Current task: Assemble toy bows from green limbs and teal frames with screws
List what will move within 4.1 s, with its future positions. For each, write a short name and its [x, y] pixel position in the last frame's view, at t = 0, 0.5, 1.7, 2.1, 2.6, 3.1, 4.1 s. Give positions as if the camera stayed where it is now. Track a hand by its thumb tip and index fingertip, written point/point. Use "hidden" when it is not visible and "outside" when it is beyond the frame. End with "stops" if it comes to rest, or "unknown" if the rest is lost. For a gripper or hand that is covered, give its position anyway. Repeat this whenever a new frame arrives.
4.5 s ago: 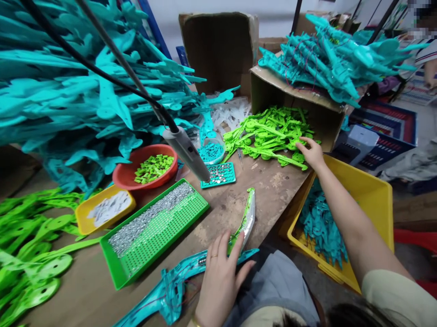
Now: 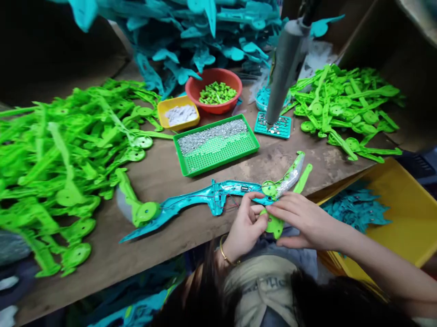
green plastic limb cover: [290, 202] [286, 176] [286, 175] [288, 172] stops
left hand: [275, 213]/[265, 200] [265, 204]/[260, 193] [279, 205]/[276, 187] [279, 203]/[276, 188] stops
right hand: [278, 247]/[264, 215] [278, 198]/[271, 177] [285, 180]/[280, 163] [301, 152]/[300, 150] [300, 154]/[301, 153] [300, 152]/[299, 153] [297, 151]/[299, 152]

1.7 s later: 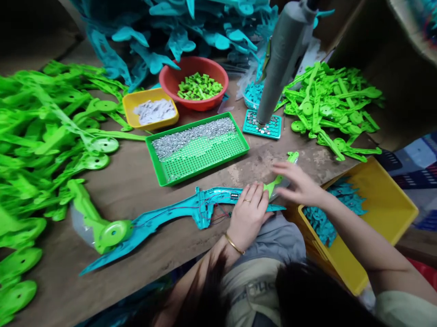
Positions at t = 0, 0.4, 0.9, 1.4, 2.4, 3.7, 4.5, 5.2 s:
green plastic limb cover: [279, 179] [280, 175] [281, 175] [280, 174] [279, 174] [291, 172] [282, 182] [282, 180]
green limb with clear blade: [280, 185] [283, 180] [284, 180] [284, 179] [282, 180] [290, 185] [287, 188] [286, 186]
left hand: [272, 211]/[269, 192] [272, 209]/[268, 193] [272, 210]/[267, 193] [270, 209]/[267, 193] [270, 208]/[266, 192] [300, 179]/[294, 182] [300, 174]/[293, 179] [296, 169]/[291, 177]
right hand: [278, 185]/[273, 167] [293, 154]/[292, 151] [292, 155]/[292, 154] [292, 153]/[291, 154] [288, 152]/[290, 154] [301, 156]/[296, 157] [293, 165]/[294, 176] [294, 165]/[293, 175]

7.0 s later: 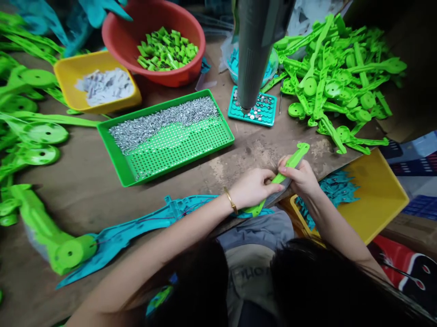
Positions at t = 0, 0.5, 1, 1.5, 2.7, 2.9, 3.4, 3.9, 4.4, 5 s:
teal toy bow frame: [175, 210] [174, 209] [174, 210] [178, 203] [199, 211] [204, 209] [204, 202] [197, 202] [200, 203] [203, 200]
green plastic limb cover: [279, 178] [289, 174] [297, 177] [294, 173] [290, 168] [278, 171] [274, 173] stops
green limb with clear blade: [280, 187] [286, 185] [293, 183] [300, 181] [296, 174] [284, 174] stops
left hand: [284, 190]/[271, 193] [275, 196]/[267, 197] [268, 202]/[259, 197] [272, 201]/[257, 198] [266, 201]/[256, 194] [242, 188]/[238, 178] [203, 216]/[199, 205] [210, 201]/[214, 195] [209, 204]/[213, 193] [220, 212]/[214, 197]
right hand: [278, 169]/[282, 170] [269, 194]/[271, 185] [266, 197]/[271, 183] [258, 209]/[266, 192] [263, 200]/[269, 189] [272, 194]/[282, 190] [230, 222]/[227, 213] [227, 223]/[219, 214] [215, 190]/[212, 192] [212, 187]/[200, 189]

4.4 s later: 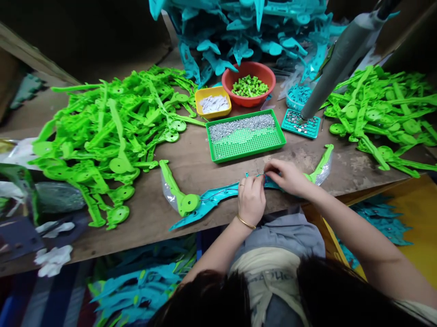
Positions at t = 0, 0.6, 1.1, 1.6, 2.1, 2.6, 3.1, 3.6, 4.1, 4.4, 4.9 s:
left hand: [262, 182]/[264, 177] [267, 193]/[263, 182] [261, 190]/[264, 185] [258, 189]/[262, 186] [258, 189]/[260, 185] [261, 191]/[262, 189] [258, 188]/[260, 186] [261, 183]/[261, 184] [260, 186]/[263, 181] [260, 187]/[263, 181] [270, 193]/[265, 180]
right hand: [269, 173]/[265, 174] [265, 171]/[256, 172] [261, 177]/[256, 177] [261, 178]/[258, 178] [259, 178]/[258, 178] [259, 179]/[260, 179] [258, 178]/[261, 179] [267, 182]/[266, 182] [269, 181]/[270, 179] [269, 179]/[269, 179] [269, 177]/[269, 177]

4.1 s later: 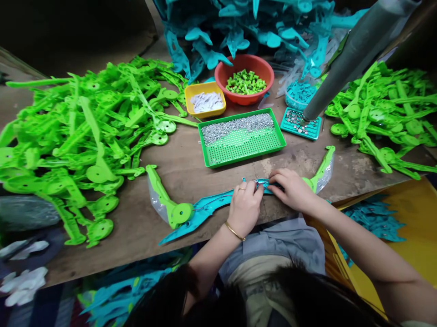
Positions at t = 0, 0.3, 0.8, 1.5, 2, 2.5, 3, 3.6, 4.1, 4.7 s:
left hand: [260, 193]/[262, 187] [260, 194]/[262, 186] [270, 201]/[264, 187] stops
right hand: [269, 187]/[270, 185] [269, 185]/[269, 185] [269, 183]/[269, 182] [277, 193]/[274, 192] [272, 184]/[271, 183] [266, 189]/[265, 188] [270, 183]/[270, 182] [271, 184]/[270, 183] [271, 177]/[271, 179] [270, 184]/[270, 186]

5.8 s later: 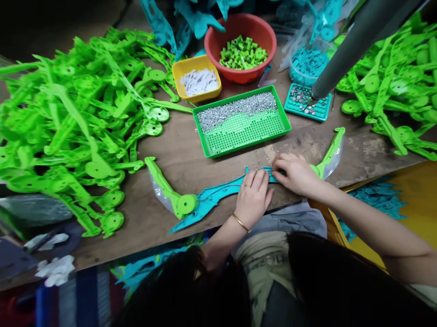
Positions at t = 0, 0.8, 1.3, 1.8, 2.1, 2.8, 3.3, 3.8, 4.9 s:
left hand: [272, 189]/[271, 173] [264, 183]/[265, 178] [266, 177]/[269, 174] [265, 178]/[268, 178] [256, 183]/[264, 177] [266, 176]/[269, 173] [267, 176]/[270, 173] [266, 177]/[270, 174] [284, 190]/[281, 170]
right hand: [274, 170]/[275, 172] [269, 176]/[268, 176] [274, 170]/[273, 173] [275, 168]/[275, 171] [272, 181]/[269, 178] [275, 170]/[274, 171] [275, 169]/[274, 171] [276, 168]/[276, 170] [292, 175]/[287, 167]

